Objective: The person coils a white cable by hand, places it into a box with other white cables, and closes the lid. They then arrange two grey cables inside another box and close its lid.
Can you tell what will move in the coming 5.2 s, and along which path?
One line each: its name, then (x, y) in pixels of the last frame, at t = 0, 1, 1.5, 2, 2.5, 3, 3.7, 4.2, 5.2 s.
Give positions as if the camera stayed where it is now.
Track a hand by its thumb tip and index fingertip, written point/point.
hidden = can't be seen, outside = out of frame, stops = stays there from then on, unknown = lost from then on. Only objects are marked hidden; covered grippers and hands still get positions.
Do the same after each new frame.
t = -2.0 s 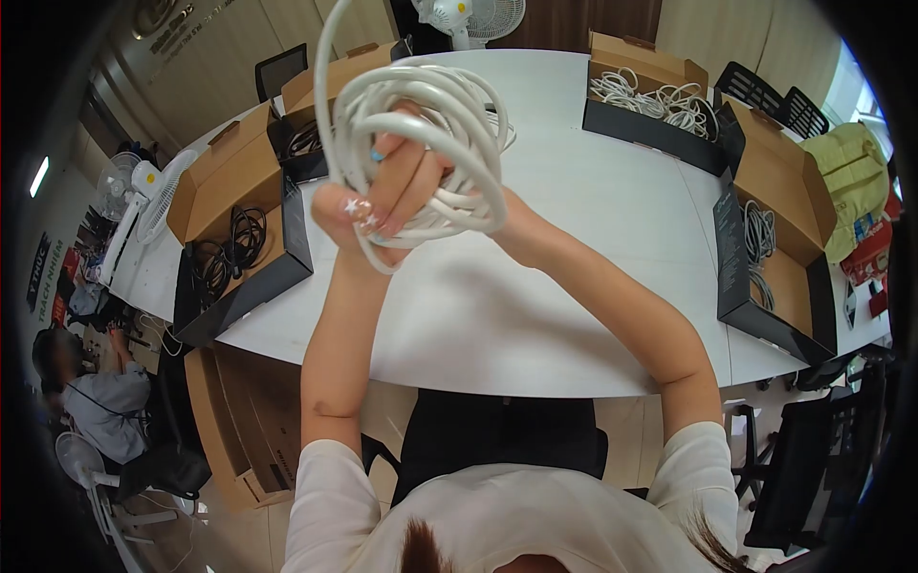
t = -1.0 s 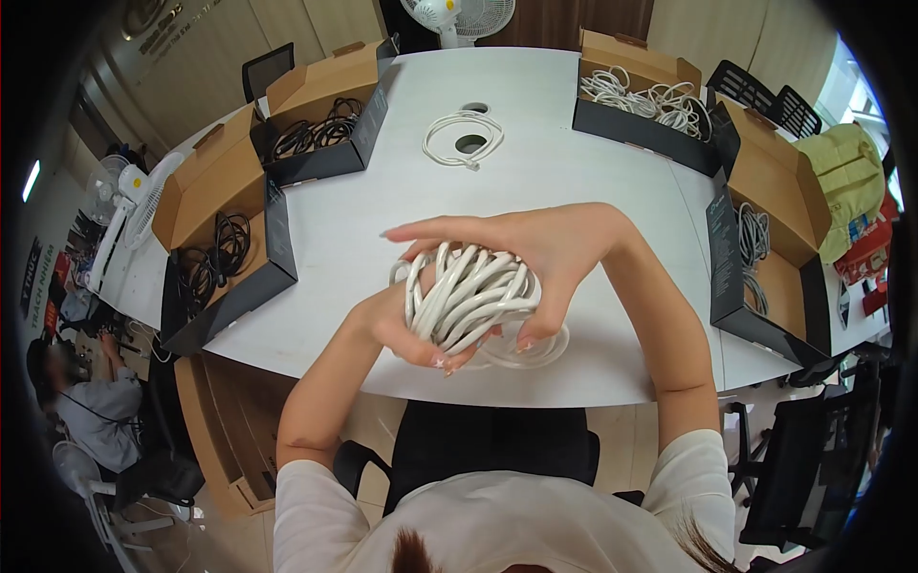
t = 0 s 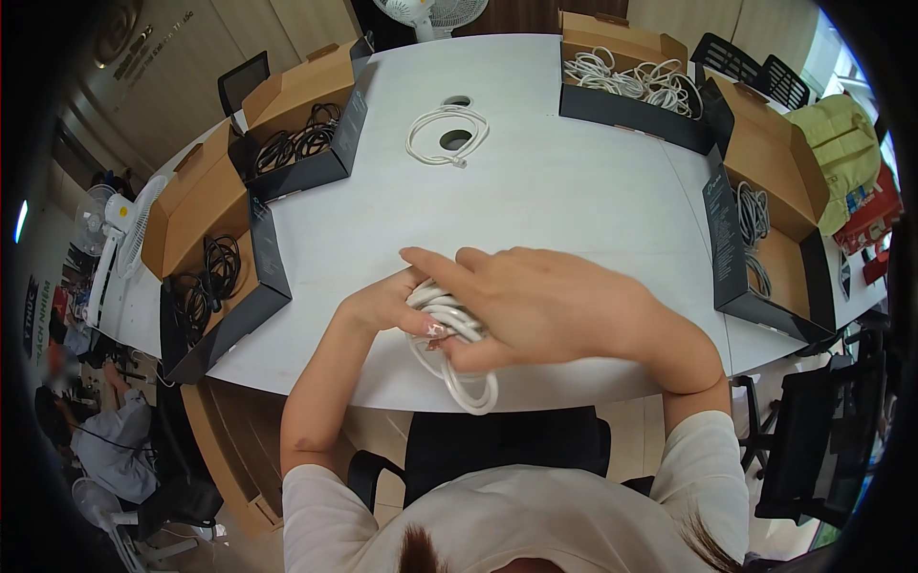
large coil of white cable: (452, 327) (418, 193) (429, 181) (647, 52) (643, 88) (652, 91) (645, 86) (658, 90) (638, 70)
left hand: (431, 328)/(465, 281) (422, 214)/(394, 195) (441, 223)/(405, 195) (483, 259)/(487, 240) (481, 252)/(482, 242) (480, 254)/(485, 243) (481, 252)/(488, 243) (481, 257)/(488, 249) (477, 254)/(482, 252)
right hand: (468, 347)/(432, 258) (429, 176)/(432, 168) (447, 180)/(453, 160) (656, 57)/(672, 56) (641, 88)/(654, 79) (662, 95)/(662, 87) (640, 86)/(645, 65) (606, 84)/(637, 73) (634, 52)/(654, 45)

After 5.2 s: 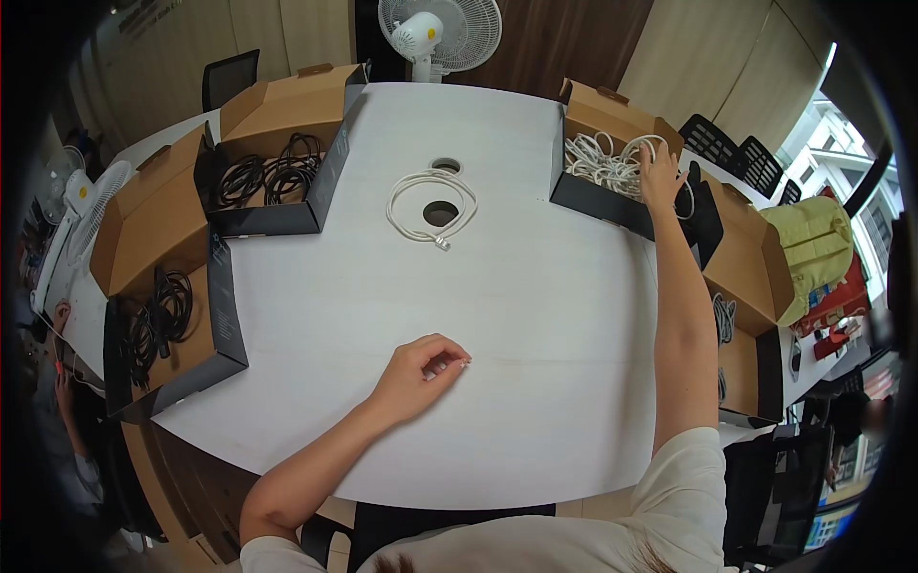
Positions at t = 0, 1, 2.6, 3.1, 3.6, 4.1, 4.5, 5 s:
large coil of white cable: (638, 166) (652, 179) (642, 177) (638, 178) (638, 176) (568, 372) stops
black cardboard box of white cables: (620, 172) (620, 172) (620, 172) (620, 172) (620, 172) (629, 180) (612, 189) (587, 237)
right hand: (640, 149)/(661, 142) (607, 173)/(634, 156) (615, 169)/(616, 173) (589, 180)/(612, 158) (586, 179)/(630, 144) (565, 182)/(580, 174) (547, 203)/(553, 204) (499, 265)/(511, 270)

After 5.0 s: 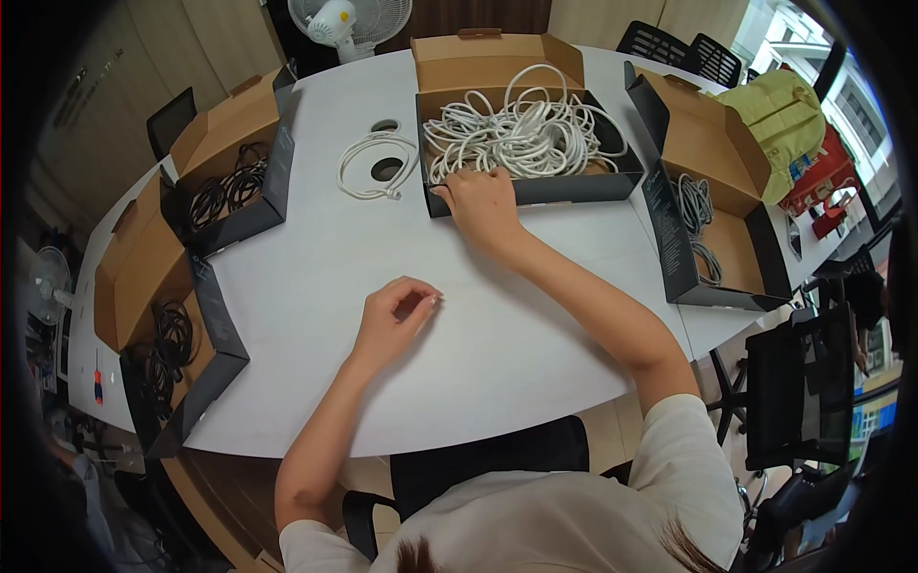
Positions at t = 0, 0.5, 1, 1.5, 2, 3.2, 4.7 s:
short white network cable: (377, 166) (369, 168) (307, 210) (353, 382) (351, 427) (395, 453) (403, 421)
black cardboard box of white cables: (522, 146) (530, 218) (520, 260) stops
left hand: (430, 300)/(433, 298) (365, 204)/(370, 185) (289, 248)/(291, 243) (291, 454)/(299, 438) (303, 491)/(307, 485) (326, 507)/(371, 504) (333, 477)/(348, 423)
right hand: (439, 194)/(454, 196) (437, 313)/(459, 311) (431, 381)/(429, 364) (407, 452)/(410, 422) (439, 404)/(437, 369) (461, 410)/(454, 391) (438, 478)/(422, 473)

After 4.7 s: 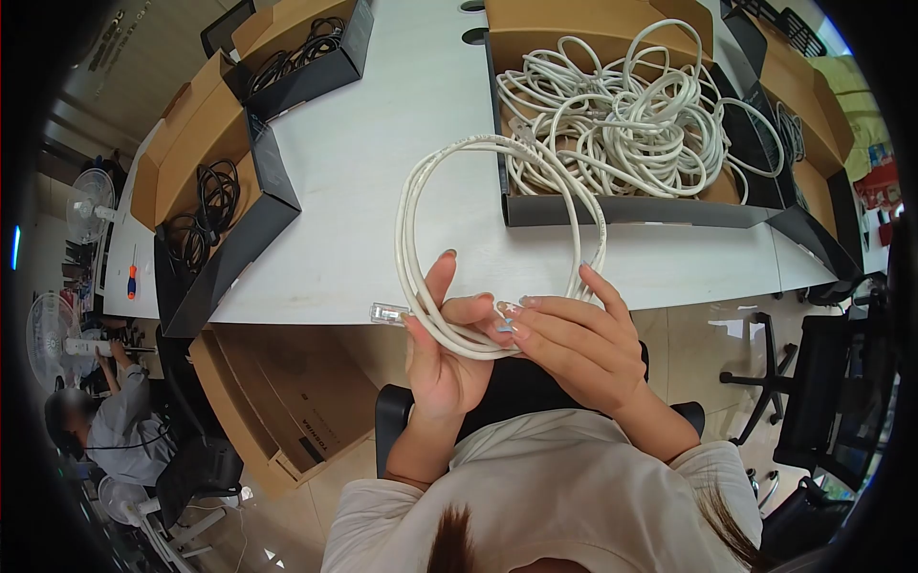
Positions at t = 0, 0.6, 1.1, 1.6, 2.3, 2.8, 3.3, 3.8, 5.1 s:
short white network cable: (499, 246) (481, 240) (557, 291) (563, 316) (527, 275) (570, 262) (606, 277) (600, 233) (532, 248)
left hand: (384, 322)/(422, 243) (375, 310)/(393, 282) (431, 375)/(511, 401) (453, 429)/(544, 424) (527, 372)/(570, 364) (544, 351)/(571, 308) (432, 287)/(516, 266) (596, 331)/(463, 211) (429, 282)/(477, 278)
right hand: (526, 345)/(512, 328) (582, 268)/(566, 240) (622, 228)/(608, 190) (682, 163)/(676, 152) (575, 301)/(544, 273) (579, 317)/(580, 248) (653, 295)/(661, 234) (702, 235)/(675, 166) (592, 346)/(571, 326)

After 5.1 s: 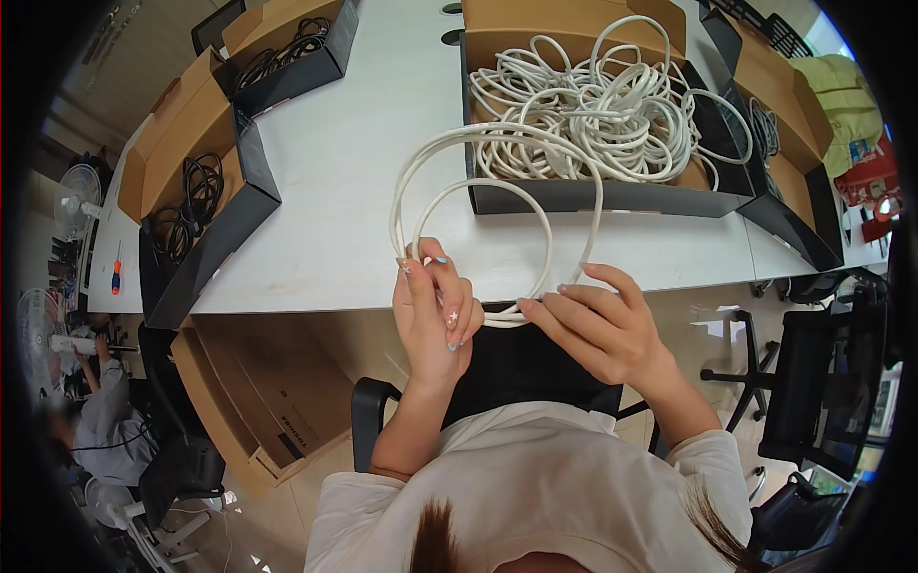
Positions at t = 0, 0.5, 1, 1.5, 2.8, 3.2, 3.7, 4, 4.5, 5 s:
short white network cable: (495, 226) (477, 239) (532, 263) (542, 274) (546, 93) (530, 82) (531, 55) (524, 69) stops
left hand: (397, 257)/(442, 254) (365, 233)/(405, 256) (423, 269)/(466, 306) (442, 314)/(487, 344) outside/(532, 39) (524, 22)/(520, 12) (624, 164)/(663, 54) (607, 183)/(658, 92) unknown
right hand: (558, 323)/(535, 302) (624, 297)/(611, 275) (661, 237)/(649, 204) (599, 248)/(597, 194) (573, 34)/(559, 9) (690, 78)/(669, 51) (671, 148)/(667, 78) (666, 164)/(660, 91) (658, 167)/(655, 83) (655, 160)/(657, 82)

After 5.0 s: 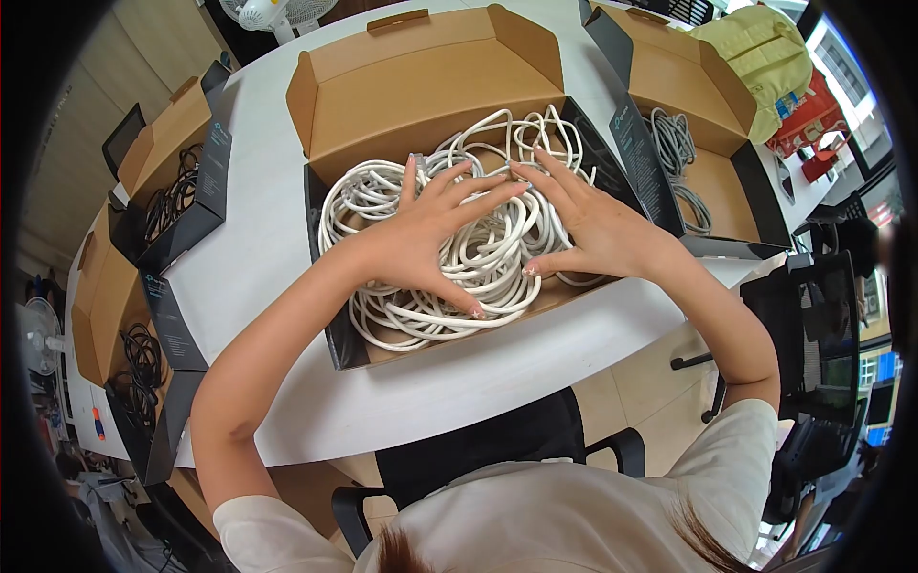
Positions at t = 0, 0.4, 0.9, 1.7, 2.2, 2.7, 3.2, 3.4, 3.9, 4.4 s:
large coil of white cable: (476, 258) (481, 250) (472, 247) (470, 249) (465, 249) (459, 250) (466, 246) stops
left hand: (468, 323)/(515, 191) (470, 326)/(518, 172) (427, 253)/(437, 156) (429, 320)/(428, 316) (410, 318)/(409, 317) (376, 347)/(387, 325) (329, 320)/(333, 285) (307, 291)/(299, 243) (332, 283)/(342, 229) (317, 241)/(321, 216)
right hand: (530, 272)/(521, 165) (535, 228)/(531, 145) (607, 179)/(587, 136) (532, 324)/(531, 311) (523, 341)/(513, 328) (503, 335)/(500, 326) (631, 262)/(633, 217) (580, 285)/(580, 252) (572, 258)/(592, 245) (600, 259)/(624, 258)

